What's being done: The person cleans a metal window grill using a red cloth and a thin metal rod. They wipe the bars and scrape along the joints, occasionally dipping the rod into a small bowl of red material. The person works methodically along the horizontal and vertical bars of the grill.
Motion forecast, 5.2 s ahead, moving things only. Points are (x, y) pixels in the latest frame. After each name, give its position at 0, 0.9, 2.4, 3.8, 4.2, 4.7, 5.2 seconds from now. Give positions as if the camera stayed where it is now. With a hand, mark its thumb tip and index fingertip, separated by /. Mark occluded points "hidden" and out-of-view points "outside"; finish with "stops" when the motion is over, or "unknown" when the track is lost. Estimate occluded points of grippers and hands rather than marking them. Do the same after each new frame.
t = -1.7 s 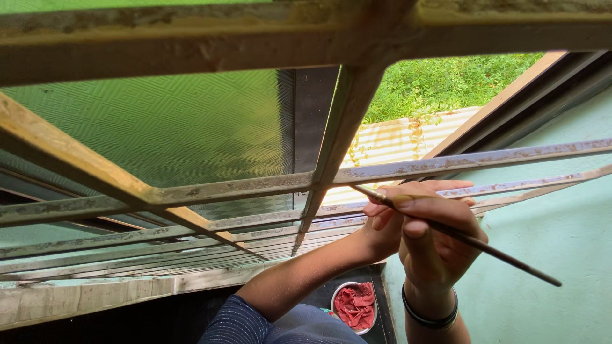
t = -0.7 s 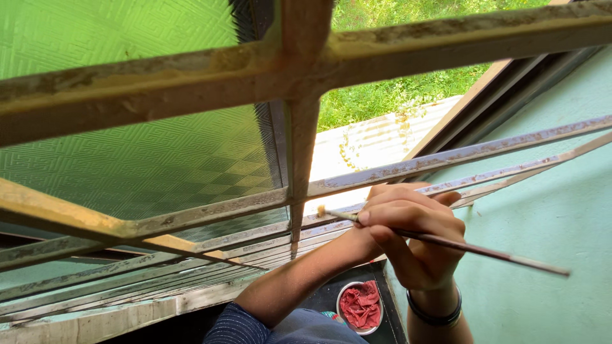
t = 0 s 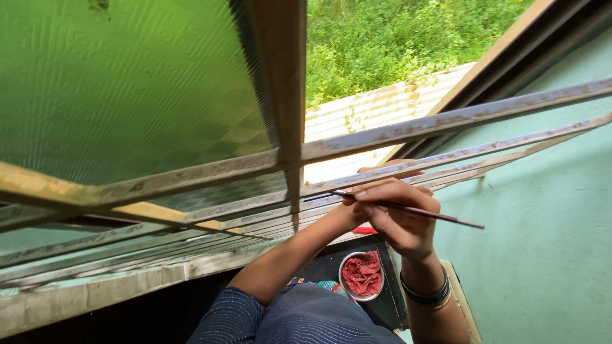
thin long-handled paintbrush: (406, 209) (386, 200) (491, 226) (542, 241) (529, 233) (554, 239) (512, 240)
left hand: (406, 198)/(418, 179) (404, 203)/(420, 188) (396, 192)/(410, 186) (425, 200)/(429, 183) (426, 203)/(429, 186) (432, 199)/(435, 184) (438, 200)/(441, 186)
right hand: (367, 206)/(366, 193) (363, 203)/(354, 194) (450, 202)/(446, 204) (542, 208)/(541, 206) (529, 207)/(524, 206) (536, 211)/(523, 211) (510, 213)/(507, 211)

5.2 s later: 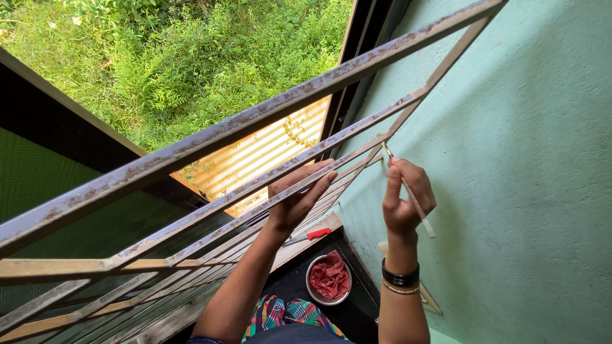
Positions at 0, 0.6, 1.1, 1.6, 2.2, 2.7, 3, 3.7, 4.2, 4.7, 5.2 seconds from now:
thin long-handled paintbrush: (408, 190) (413, 190) (392, 176) (403, 159) (414, 169) (405, 182) (374, 203) (315, 225) (287, 246) (250, 274) (249, 265)
left hand: (331, 178)/(330, 163) (329, 206)/(334, 197) (331, 196)/(328, 176) (334, 178)/(333, 164) (338, 173)/(337, 159) (338, 174)/(337, 158) (329, 203)/(331, 186) (292, 232)/(293, 215) (285, 226)/(283, 214) (281, 225)/(277, 210) (278, 227)/(270, 210)
right hand: (397, 166)/(396, 165) (387, 174)/(382, 176) (374, 165)/(374, 171) (378, 148)/(374, 156) (387, 156)/(381, 161) (375, 166)/(370, 173) (345, 193)/(346, 199) (288, 229)/(292, 230) (254, 249)/(263, 247) (234, 281)/(229, 261) (237, 274)/(232, 257)

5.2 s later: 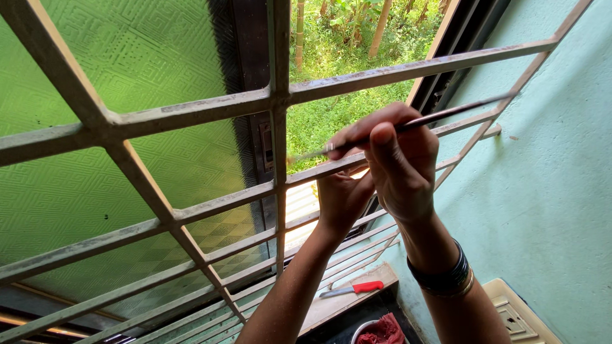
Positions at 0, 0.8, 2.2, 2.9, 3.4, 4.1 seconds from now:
thin long-handled paintbrush: (404, 126) (431, 129) (502, 144) (534, 175) (557, 161) (507, 188)
left hand: (381, 165)/(369, 147) (388, 161)/(380, 144) (398, 164)/(394, 152) (421, 193)/(424, 183) (434, 200)/(425, 186) (427, 185)/(424, 170)
right hand: (387, 134)/(365, 132) (375, 144)/(364, 143) (453, 133)/(446, 146) (511, 159)/(495, 165) (509, 148)/(494, 152) (499, 164)/(499, 164)

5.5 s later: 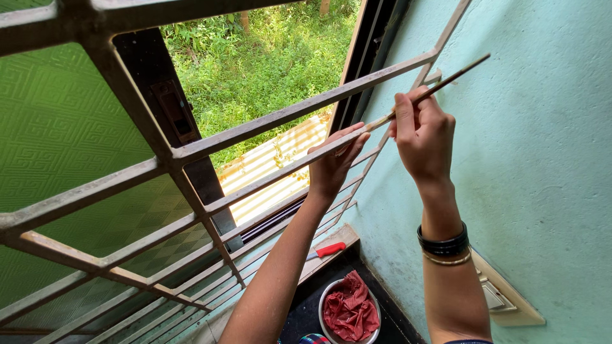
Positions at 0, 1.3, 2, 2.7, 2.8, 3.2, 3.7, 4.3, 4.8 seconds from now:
thin long-handled paintbrush: (428, 93) (331, 130) (318, 141) (294, 151) (289, 152) (291, 153) (286, 166) (313, 159) (410, 174)
left hand: (366, 141)/(361, 126) (294, 172)/(288, 159) (295, 174)/(289, 159) (295, 174)/(289, 163) (295, 173)/(290, 163) (297, 174)/(291, 165) (296, 176)/(286, 175) (295, 176)/(290, 163) (329, 190)/(328, 188)
right hand: (403, 94)/(400, 108) (310, 129)/(317, 139) (290, 145)/(293, 154) (269, 155)/(262, 150) (273, 154)/(261, 146) (285, 156)/(271, 153) (256, 177)/(248, 178) (276, 166)/(276, 170) (385, 160)/(379, 165)

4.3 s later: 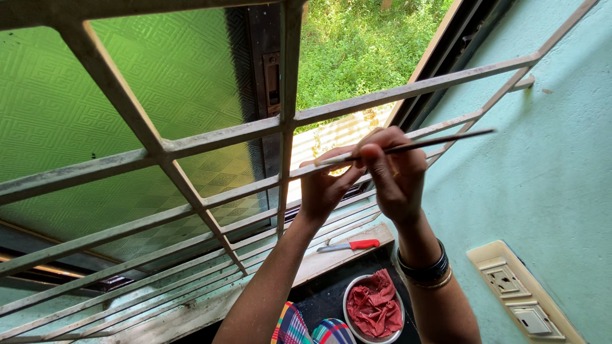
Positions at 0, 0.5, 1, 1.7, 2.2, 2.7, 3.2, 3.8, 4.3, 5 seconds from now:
thin long-handled paintbrush: (405, 147) (487, 181) (465, 172) (475, 153) (483, 147) (451, 146) (404, 164) (381, 175) (344, 189) (342, 191)
left hand: (364, 164)/(361, 151) (391, 185)/(389, 183) (406, 171)/(404, 159) (401, 171)/(404, 160) (403, 171)/(404, 160) (377, 186)/(375, 170) (354, 193)/(353, 186) (334, 195)/(332, 183) (335, 196)/(334, 190) (337, 197)/(333, 199)
right hand: (368, 148)/(362, 154) (462, 163)/(453, 168) (460, 155)/(463, 151) (461, 144)/(453, 157) (462, 138)/(456, 152) (426, 141)/(422, 156) (382, 157)/(384, 168) (358, 170)/(354, 180) (341, 188)/(329, 182) (326, 192)/(320, 197)

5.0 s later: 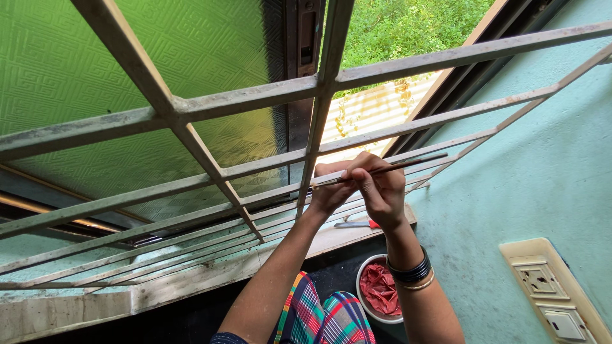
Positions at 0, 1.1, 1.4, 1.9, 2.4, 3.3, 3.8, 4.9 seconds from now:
thin long-handled paintbrush: (380, 170) (442, 170) (484, 180) (479, 193) (481, 191) (441, 190) (398, 193) (352, 192)
left hand: (367, 177)/(361, 179) (370, 175)/(370, 165) (379, 178)/(377, 173) (421, 199)/(410, 185) (400, 186)/(399, 175) (380, 190)/(377, 179) (367, 193)/(366, 181) (333, 200)/(332, 193)
right hand: (361, 170)/(354, 174) (414, 157)/(410, 163) (458, 164)/(450, 168) (468, 179)/(464, 178) (462, 176)/(455, 178) (422, 179)/(417, 183) (385, 183)/(384, 186) (342, 186)/(333, 189)

